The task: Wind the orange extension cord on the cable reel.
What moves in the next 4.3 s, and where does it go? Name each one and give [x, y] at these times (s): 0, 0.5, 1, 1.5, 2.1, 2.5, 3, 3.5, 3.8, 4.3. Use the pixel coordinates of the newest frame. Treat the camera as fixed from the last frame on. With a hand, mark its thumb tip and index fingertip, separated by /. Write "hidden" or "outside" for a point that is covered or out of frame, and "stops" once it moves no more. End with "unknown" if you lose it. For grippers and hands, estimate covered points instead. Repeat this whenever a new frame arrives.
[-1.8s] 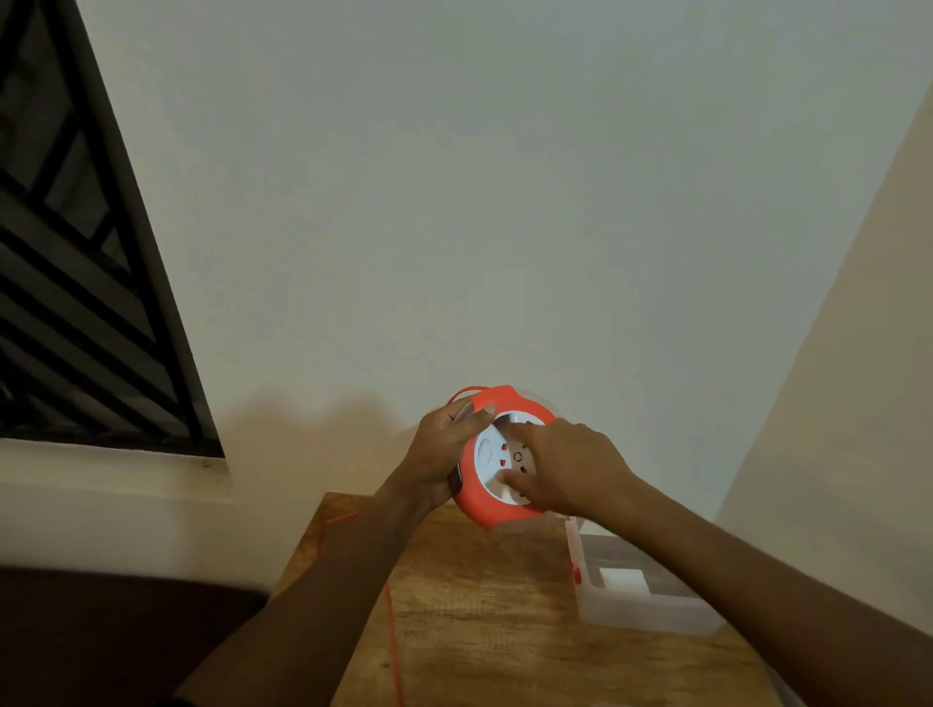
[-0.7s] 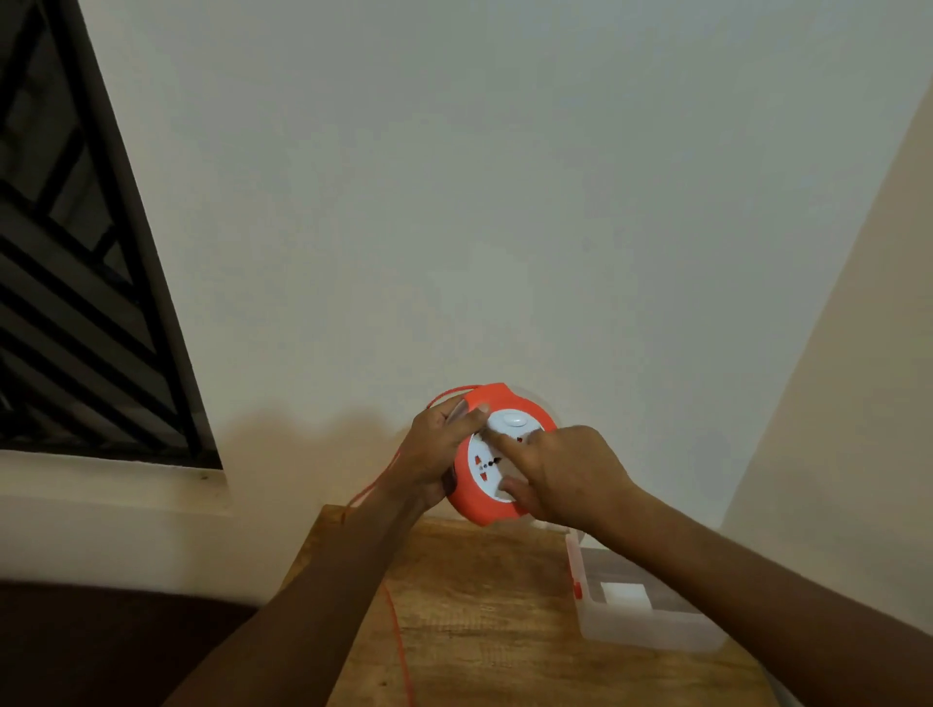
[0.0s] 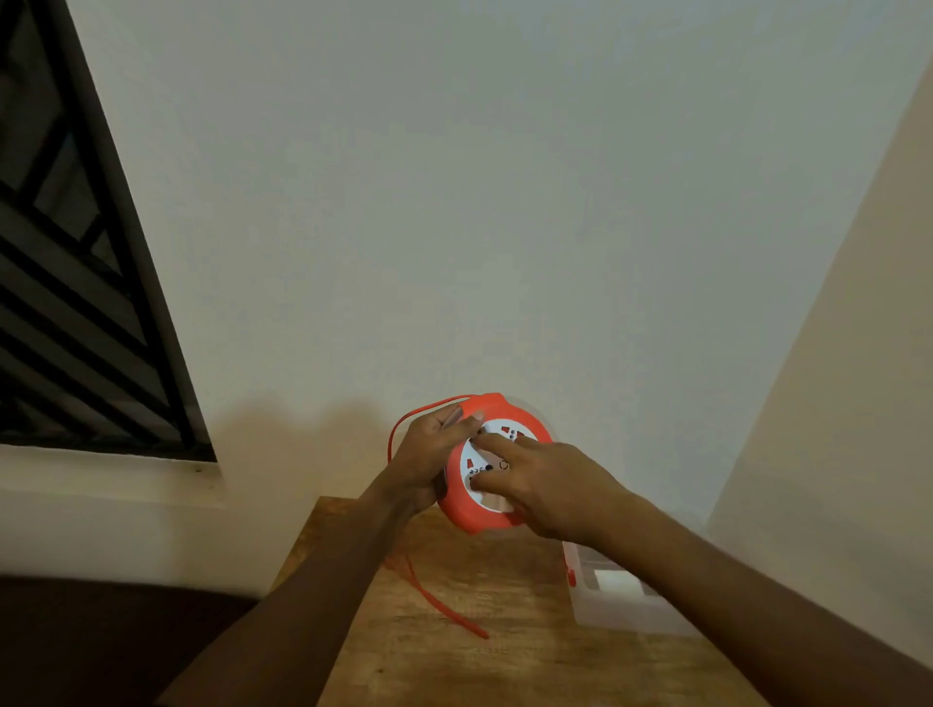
orange and white extension cord reel: [497, 462] [495, 471] [509, 464] [508, 457] [498, 468] [504, 433] [489, 450] [501, 446] [507, 443] [510, 422]
left hand: [475, 411]/[476, 405] [490, 422]/[493, 415] [488, 416]/[491, 411] [484, 404]/[492, 401] [498, 417]/[500, 406] [476, 390]/[484, 384] [458, 404]/[466, 402] [483, 401]/[487, 394] [487, 395]/[491, 389] [475, 379]/[480, 376]
right hand: [516, 515]/[474, 476] [501, 500]/[477, 454] [506, 423]/[531, 421] [520, 503]/[494, 475] [546, 511]/[481, 477] [494, 429]/[491, 387] [509, 501]/[483, 481] [521, 489]/[468, 447] [506, 476]/[478, 415] [500, 440]/[513, 394]

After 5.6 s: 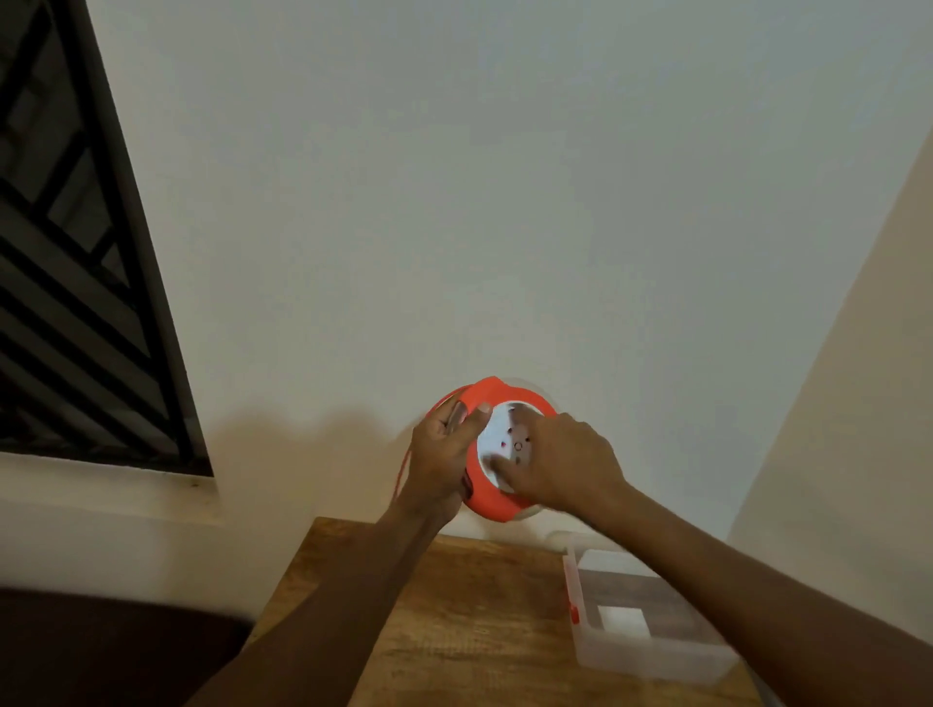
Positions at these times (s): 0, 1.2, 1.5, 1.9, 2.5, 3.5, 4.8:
orange and white extension cord reel: [510, 448] [503, 444] [497, 442] [497, 449] [494, 460] [492, 447] [487, 446]
left hand: [482, 404]/[488, 394] [482, 400]/[481, 386] [467, 402]/[470, 391] [459, 404]/[469, 396] [467, 413]/[473, 405] [460, 405]/[465, 395] [454, 405]/[461, 398]
right hand: [490, 451]/[513, 409] [508, 486]/[489, 405] [501, 435]/[515, 405] [497, 501]/[467, 462] [506, 497]/[467, 435] [515, 485]/[479, 434] [489, 431]/[514, 392]

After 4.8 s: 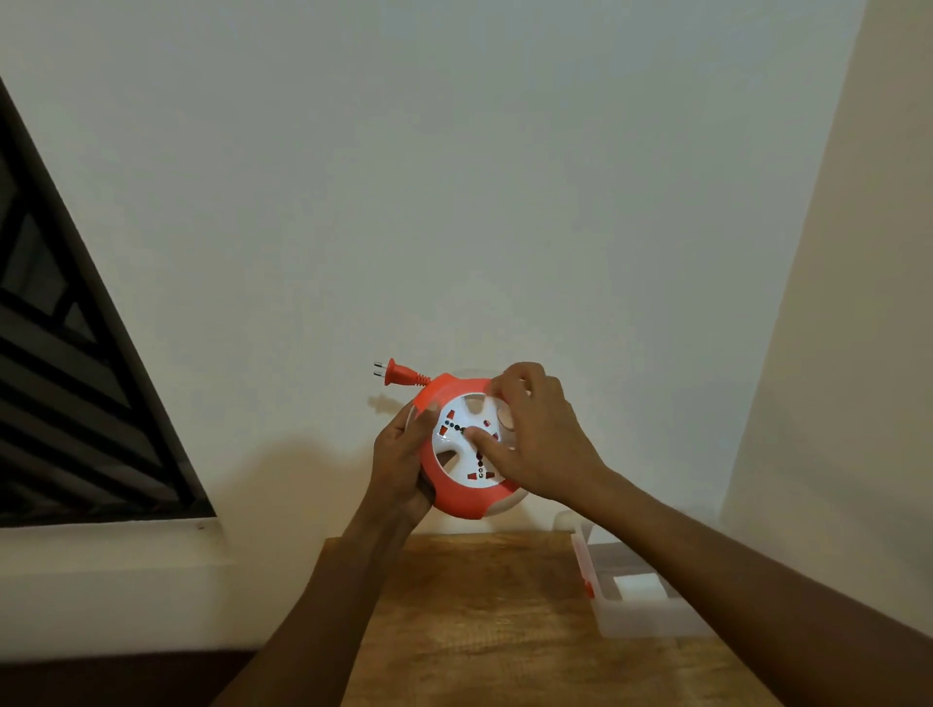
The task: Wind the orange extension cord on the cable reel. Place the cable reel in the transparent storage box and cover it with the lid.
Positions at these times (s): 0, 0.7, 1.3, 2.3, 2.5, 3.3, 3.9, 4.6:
orange and white extension cord reel: [471, 443] [408, 591] [378, 650] [371, 639] stops
transparent storage box with red latches: [647, 586] [647, 586] [647, 586] [647, 586] [647, 586] [633, 567] [491, 575] [500, 597]
left hand: [431, 409]/[440, 401] [362, 552]/[377, 553] [339, 633]/[345, 633] [535, 572]/[526, 555] [590, 559]/[580, 562] [564, 587]/[548, 576] [425, 611]/[419, 603] [434, 634]/[424, 618]
right hand: [468, 429]/[488, 386] [442, 597]/[454, 570] [401, 643]/[418, 619] [640, 687]/[668, 644] outside outside outside outside

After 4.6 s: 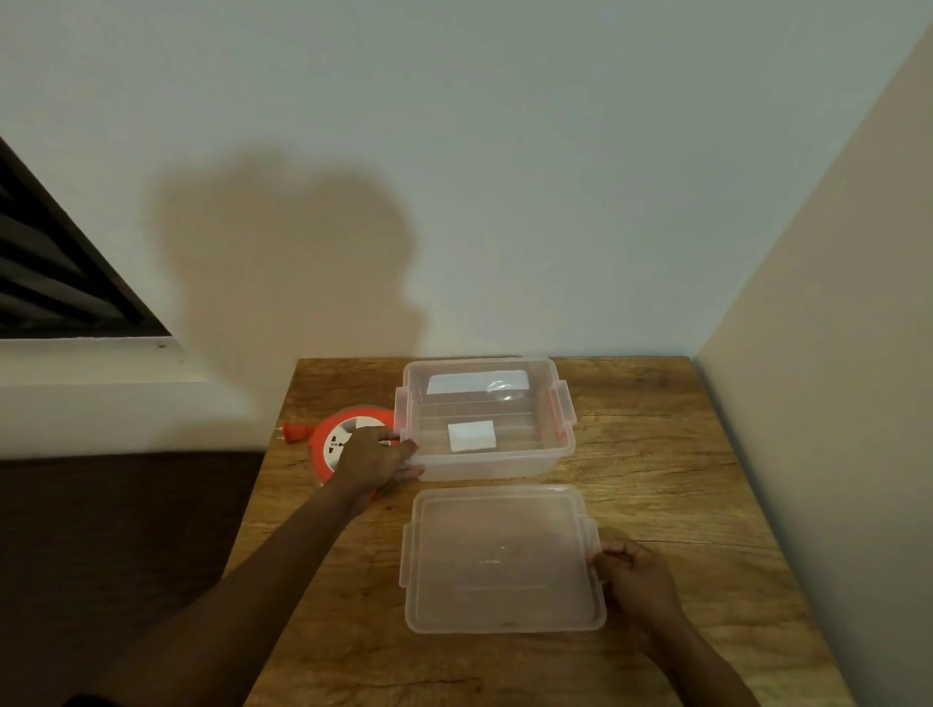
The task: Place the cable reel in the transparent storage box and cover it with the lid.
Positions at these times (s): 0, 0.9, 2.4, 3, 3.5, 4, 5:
orange and white extension cord reel: [354, 445] [354, 445] [339, 458] [350, 354] [501, 401] [498, 413] [511, 430]
transparent plastic lid: [503, 558] [500, 538] [498, 541] [498, 541] [498, 541] [498, 541] [498, 565]
left hand: [417, 446]/[407, 432] [427, 444]/[416, 429] [340, 437]/[316, 457] [344, 340]/[339, 342] [482, 405]/[482, 386] [470, 421]/[462, 411] [395, 560]/[393, 551]
right hand: [599, 562]/[590, 556] [586, 535]/[585, 531] [355, 483]/[371, 453] [407, 374]/[428, 356] [532, 417]/[551, 403] [517, 429]/[536, 409] [606, 571]/[595, 556]

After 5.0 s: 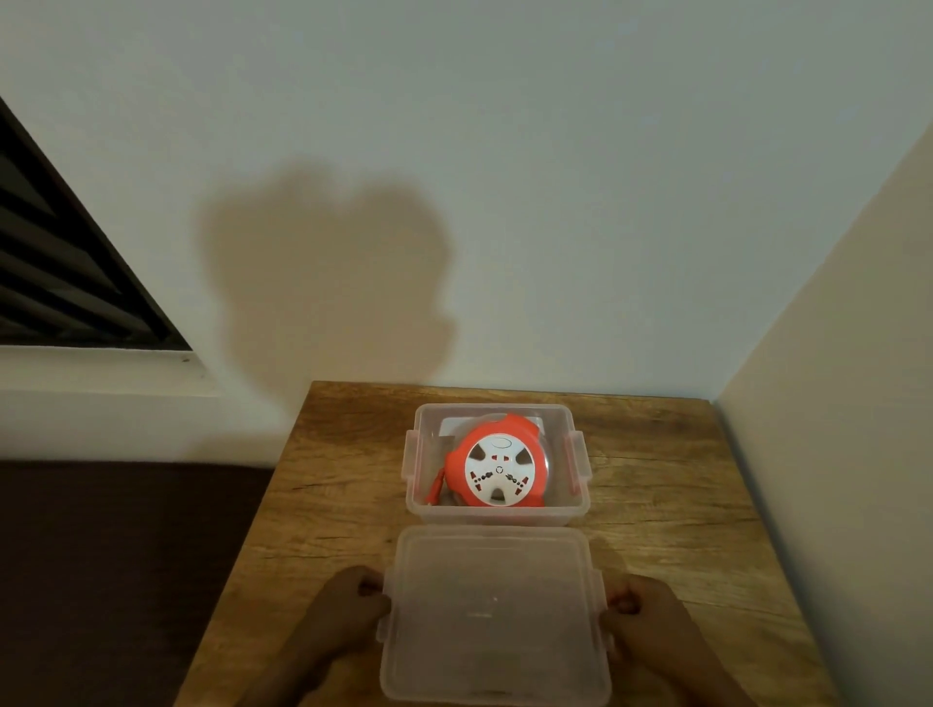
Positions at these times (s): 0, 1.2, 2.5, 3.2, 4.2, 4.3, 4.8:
transparent storage box with red latches: [497, 465] [497, 465] [498, 516] stops
transparent plastic lid: [494, 615] [493, 455] [499, 499] stops
left hand: [389, 600]/[387, 591] [415, 454]/[413, 418] [402, 498]/[419, 501] [426, 498]/[412, 477] [419, 494]/[416, 468] stops
right hand: [609, 632]/[598, 615] [566, 450]/[576, 435] [578, 509]/[569, 498] [592, 507]/[581, 493] [575, 505]/[582, 493] [579, 502]/[583, 488] [579, 501]/[588, 474]

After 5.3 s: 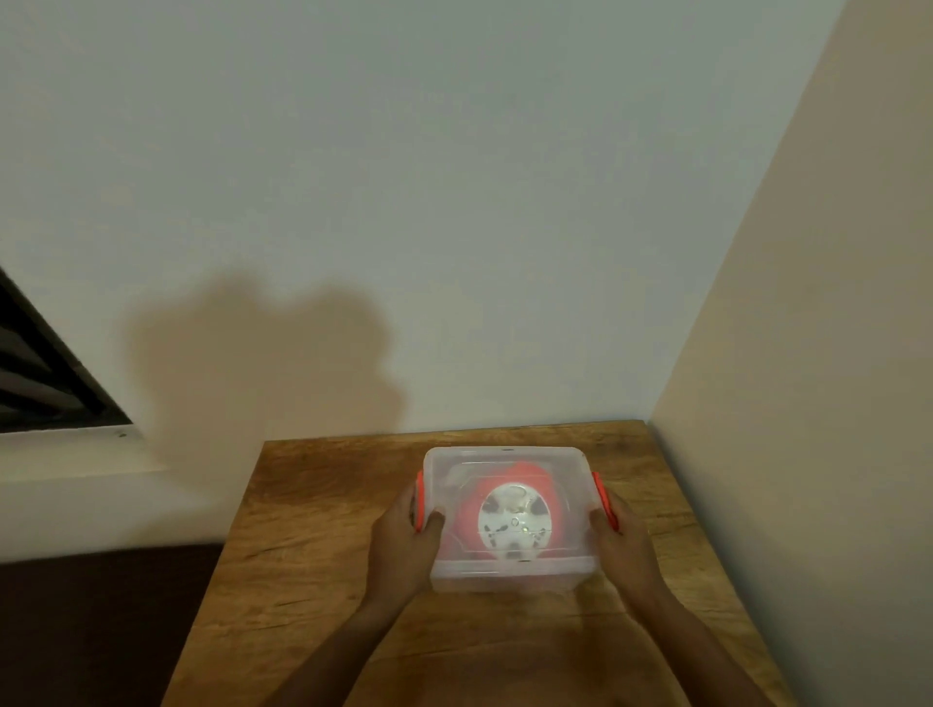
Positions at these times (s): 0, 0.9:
orange and white extension cord reel: [512, 515] [619, 434]
transparent storage box with red latches: [512, 526] [616, 442]
transparent plastic lid: [512, 509] [616, 426]
left hand: [440, 509]/[432, 476] [567, 433]/[556, 409]
right hand: [592, 505]/[583, 485] [693, 422]/[683, 407]

